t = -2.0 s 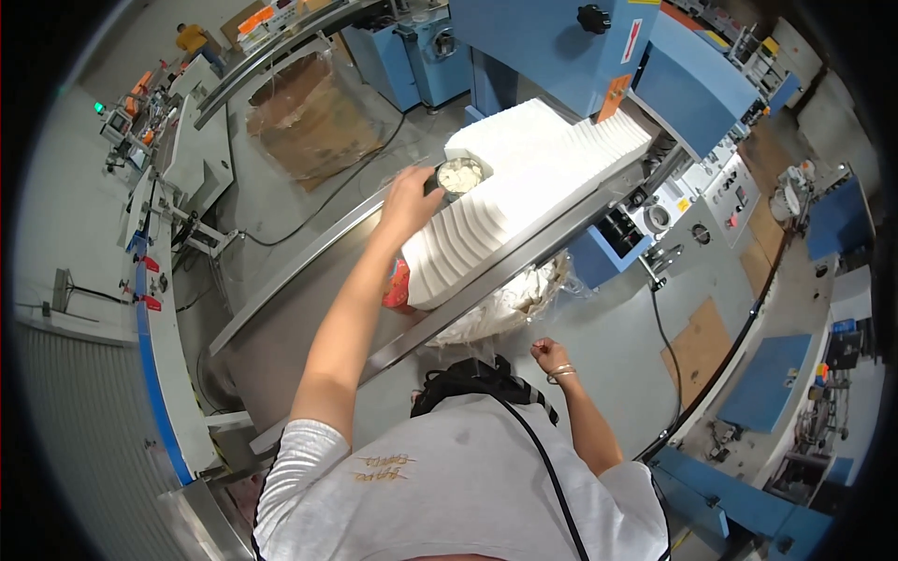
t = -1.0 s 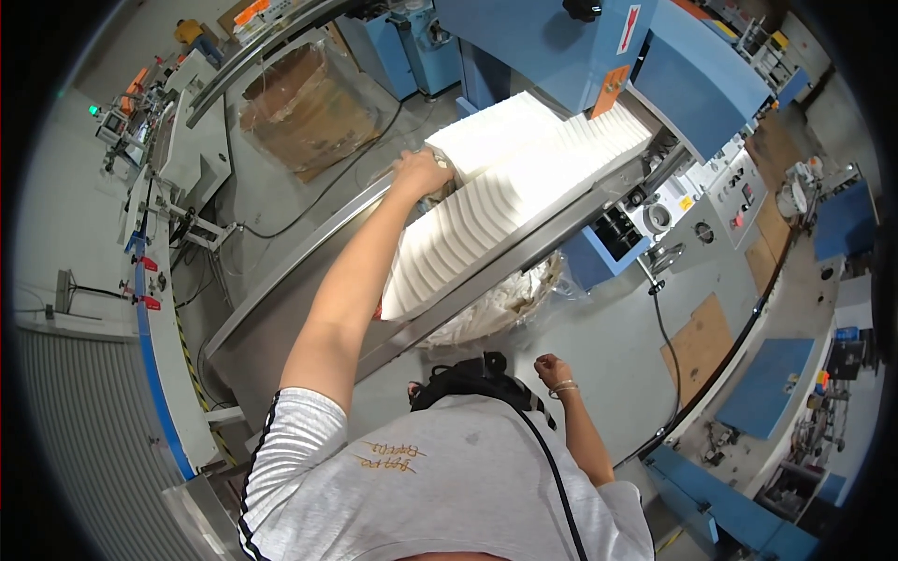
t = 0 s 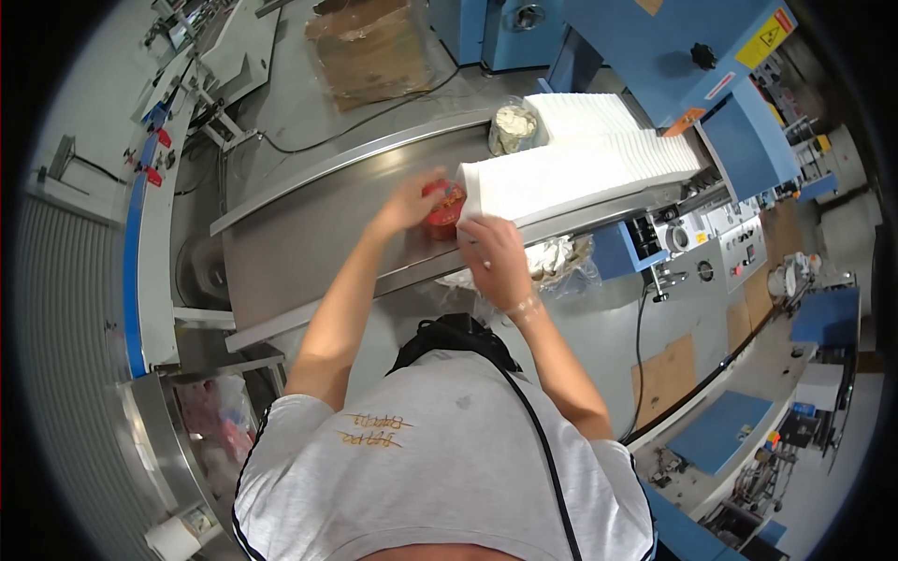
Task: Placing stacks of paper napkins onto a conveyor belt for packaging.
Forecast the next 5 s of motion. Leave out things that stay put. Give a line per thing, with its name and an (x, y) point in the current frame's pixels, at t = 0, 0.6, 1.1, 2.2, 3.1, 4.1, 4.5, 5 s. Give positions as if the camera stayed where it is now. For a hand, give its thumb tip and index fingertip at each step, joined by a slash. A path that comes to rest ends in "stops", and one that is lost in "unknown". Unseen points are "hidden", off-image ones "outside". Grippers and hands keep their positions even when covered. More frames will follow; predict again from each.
red cylindrical can: (443, 209) (441, 222) (362, 169) (360, 179) stops
left hand: (440, 189)/(440, 172) (452, 244)/(438, 200) (387, 179)/(364, 150) (398, 227)/(399, 220) (478, 250)/(455, 206) (459, 217)/(440, 201) (457, 209)/(435, 200) (464, 211)/(436, 194)
right hand: (465, 247)/(464, 228) (475, 233)/(473, 218) (483, 231)/(480, 213) (507, 229)/(503, 212) (476, 239)/(476, 222) (629, 203)/(634, 197) (634, 194)/(656, 182) (638, 198)/(650, 179)

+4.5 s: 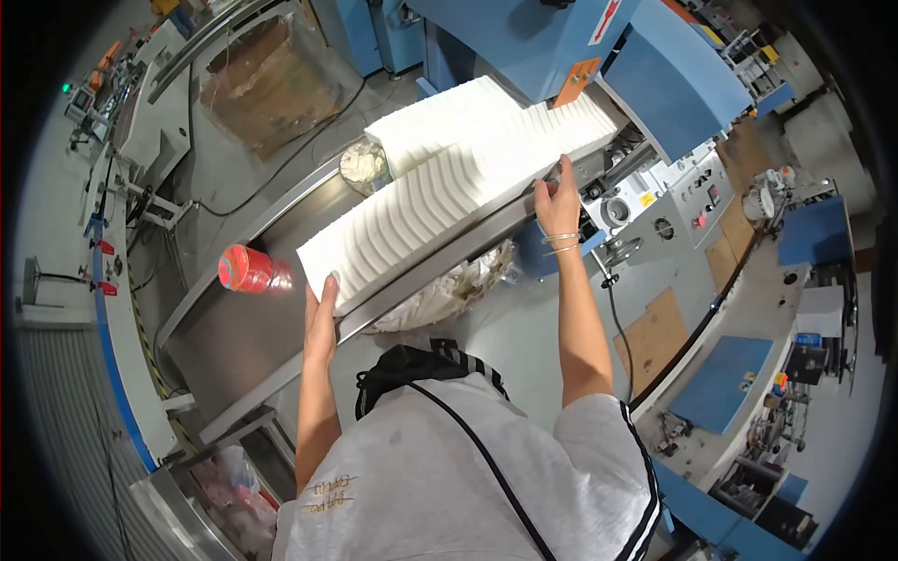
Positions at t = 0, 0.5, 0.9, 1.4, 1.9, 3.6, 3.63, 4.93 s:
red cylindrical can: (247, 269) (247, 269) (247, 269) (247, 269) (247, 269) (454, 185) (459, 181) (450, 202)
long row of white napkins: (421, 217) (421, 217) (421, 217) (413, 217) (383, 229) (300, 269) (300, 270) (274, 310)
left hand: (330, 278)/(319, 265) (336, 279)/(314, 262) (338, 280)/(315, 261) (329, 270)/(323, 266) (313, 288)/(302, 273) (240, 343)/(232, 335) (239, 344)/(232, 335) (210, 353)/(220, 346)
right hand: (539, 183)/(564, 159) (544, 187)/(553, 160) (542, 182)/(546, 162) (509, 161)/(539, 157) (454, 200)/(474, 177) (446, 196)/(472, 159) (451, 191)/(479, 155) (314, 254)/(358, 246)

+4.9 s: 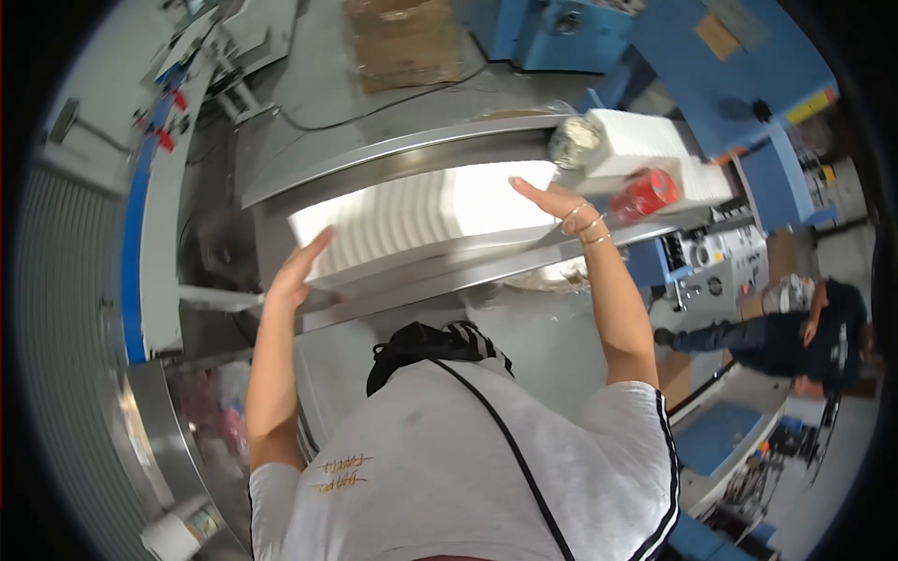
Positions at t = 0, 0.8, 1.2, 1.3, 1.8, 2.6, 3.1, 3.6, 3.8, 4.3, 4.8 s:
long row of white napkins: (428, 217) (236, 248) (150, 410) (158, 433) (167, 460) (158, 442) (151, 458) stops
small white napkin stack: hidden hidden hidden hidden hidden hidden hidden hidden (81, 398) (118, 341) (49, 327)
left hand: (330, 232)/(326, 235) (211, 313)/(199, 292) (167, 454)/(169, 449) (174, 478)/(182, 473) (187, 487)/(210, 485) (152, 389)/(155, 380) (143, 397)/(145, 386) (147, 392)/(135, 397) (148, 393)/(137, 393) (150, 400)/(139, 404) (149, 407)/(139, 410)
right hand: (515, 181)/(528, 195) (326, 170)/(323, 140) (141, 356)/(141, 348) (142, 385)/(143, 378) (135, 440)/(138, 430) (192, 504)/(195, 516) (151, 370)/(146, 389) (146, 380)/(137, 387) (146, 375)/(137, 380) (133, 312)/(142, 303) (148, 377)/(147, 376)

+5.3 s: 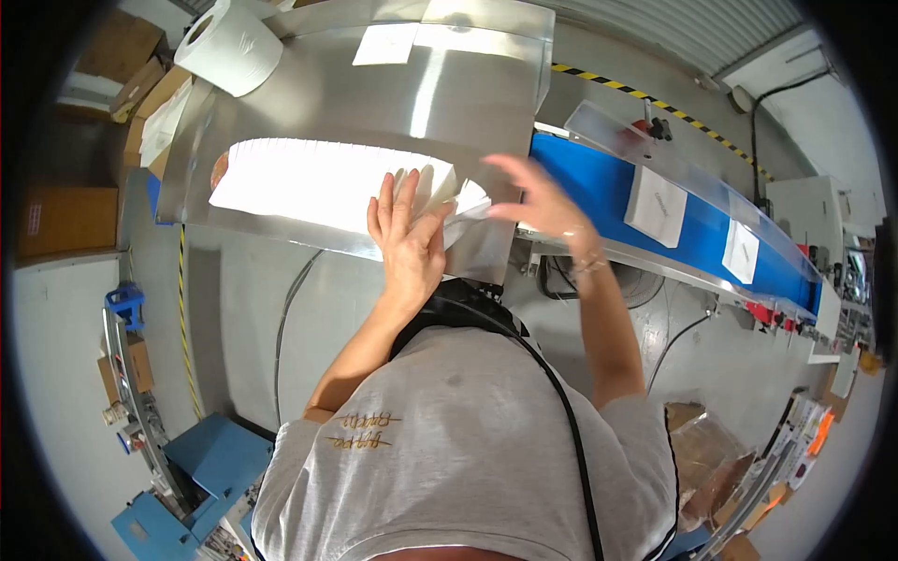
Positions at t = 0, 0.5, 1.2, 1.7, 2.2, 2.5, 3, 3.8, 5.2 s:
small white napkin stack: (469, 205) (609, 187) (758, 267) (758, 267) (758, 267) (758, 267) (758, 267) hidden hidden
small white napkin stack: hidden hidden (594, 182) (685, 223) (685, 223) (685, 223) (685, 223) (685, 223) hidden
small white napkin stack: hidden hidden hidden (550, 168) (601, 182) (601, 182) (601, 182) (601, 182) hidden
small white napkin stack: hidden hidden hidden hidden (422, 194) (566, 170) (646, 202) stops
small white napkin stack: hidden hidden hidden hidden hidden hidden (336, 187) (739, 245) (739, 245)
small white napkin stack: hidden hidden hidden hidden hidden hidden hidden (304, 174) (698, 221)
left hand: (433, 224)/(444, 202) (418, 214)/(423, 190) (405, 215)/(410, 193) (397, 213)/(396, 191) (391, 210)/(388, 184) (384, 209)/(385, 187) (400, 217)/(398, 194) (375, 206)/(373, 178) (357, 205)/(361, 182)
right hand: (493, 213)/(489, 167) (630, 178)/(656, 175) (605, 166)/(634, 161) (569, 161)/(578, 168) (452, 190)/(451, 167) (590, 163)/(608, 170) (436, 202)/(424, 168) (428, 195)/(424, 161) (404, 188)/(401, 151)

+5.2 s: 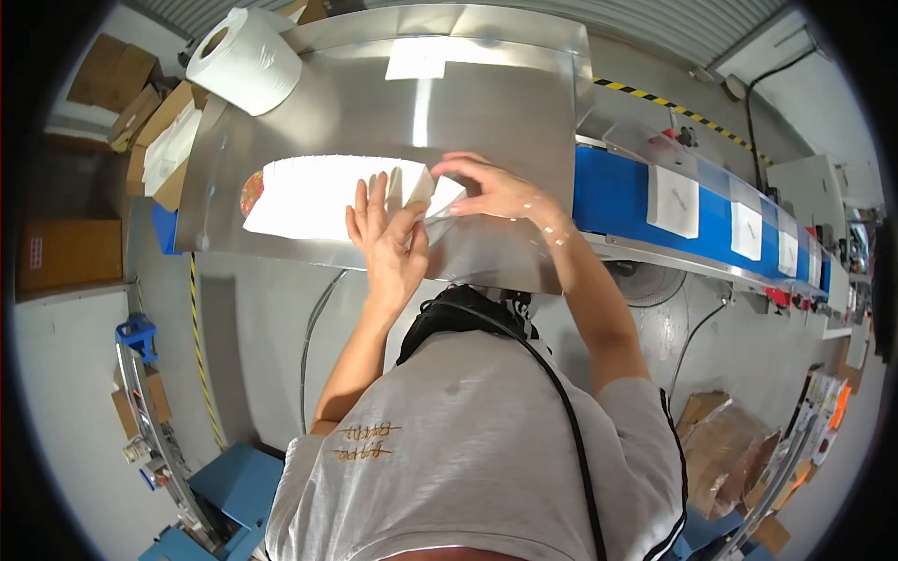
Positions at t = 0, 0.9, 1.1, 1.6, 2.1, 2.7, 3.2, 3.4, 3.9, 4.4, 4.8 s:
small white napkin stack: (443, 196) (765, 258) (765, 258) (765, 258) (765, 258) (765, 258) (765, 258) (765, 258) hidden hidden hidden
small white napkin stack: hidden (402, 193) (545, 174) (786, 263) (786, 263) (786, 263) (786, 263) (786, 263) (786, 263) (786, 263) hidden
small white napkin stack: hidden hidden hidden (364, 191) (610, 184) (755, 257) stops
small white napkin stack: hidden hidden hidden hidden hidden (484, 185) (617, 200) stops
small white napkin stack: hidden hidden hidden hidden hidden hidden (272, 217) (317, 204) (635, 212) stops
small white napkin stack: hidden hidden hidden hidden hidden hidden hidden hidden (223, 229) (493, 181) (738, 263)
left hand: (413, 226)/(417, 202) (392, 219)/(383, 192) (380, 221)/(381, 197) (389, 219)/(383, 193) (370, 216)/(368, 193) (363, 213)/(356, 187) (371, 221)/(374, 201) (358, 212)/(349, 186) (357, 221)/(361, 201) (335, 212)/(332, 188) (346, 221)/(350, 201)
right hand: (458, 207)/(449, 169) (459, 195)/(456, 178) (577, 170)/(586, 169) (439, 202)/(431, 175) (604, 166)/(629, 152) (541, 167)/(539, 168) (445, 195)/(438, 158) (436, 181)/(437, 162) (506, 181)/(512, 143) (545, 160)/(552, 159) (480, 176)/(481, 142)

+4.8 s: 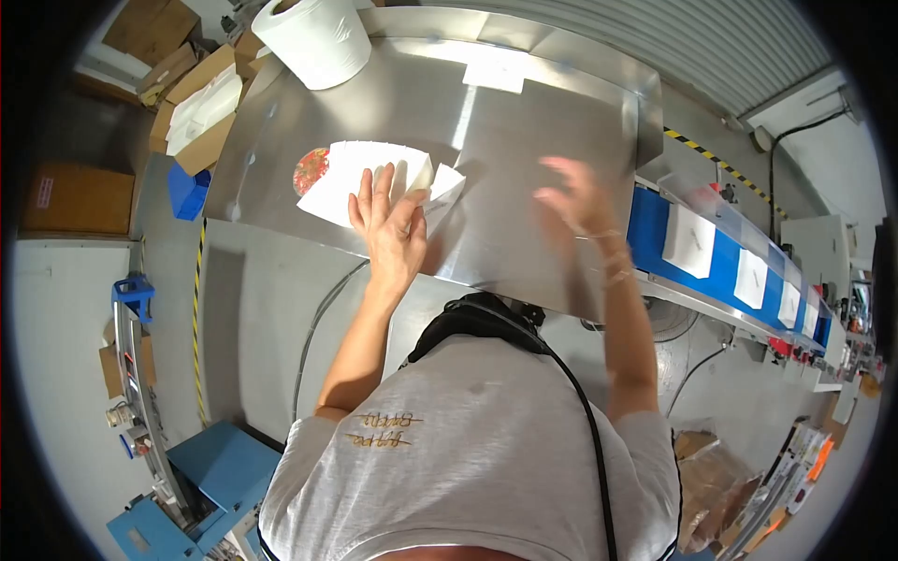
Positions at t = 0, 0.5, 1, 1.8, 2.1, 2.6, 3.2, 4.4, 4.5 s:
small white napkin stack: (445, 187) (610, 203) (770, 289) (770, 289) (770, 289) (770, 289) (770, 289) hidden hidden
small white napkin stack: hidden hidden (438, 188) (773, 284) stops
small white napkin stack: hidden hidden hidden (413, 183) (437, 191) (675, 228) (796, 302) stops
small white napkin stack: hidden hidden hidden hidden hidden hidden (558, 193) (764, 277) (764, 277)
small white napkin stack: hidden hidden hidden hidden hidden hidden hidden (642, 218) (680, 238)
small white napkin stack: hidden hidden hidden hidden hidden hidden hidden (467, 194) (536, 220)
left hand: (414, 215)/(424, 196) (390, 198)/(389, 174) (406, 209)/(408, 188) (388, 205)/(394, 188) (381, 193)/(369, 169) (380, 201)/(383, 183) (350, 191)/(338, 169) (446, 208)/(440, 186) (510, 230)/(509, 205)
right hand: (548, 197)/(554, 164) (624, 196)/(619, 193) (463, 195)/(458, 161) (516, 186)/(519, 154) (459, 186)/(460, 167) (627, 184)/(649, 174) (568, 175)/(572, 181) (661, 206)/(665, 211) (689, 223)/(701, 227)

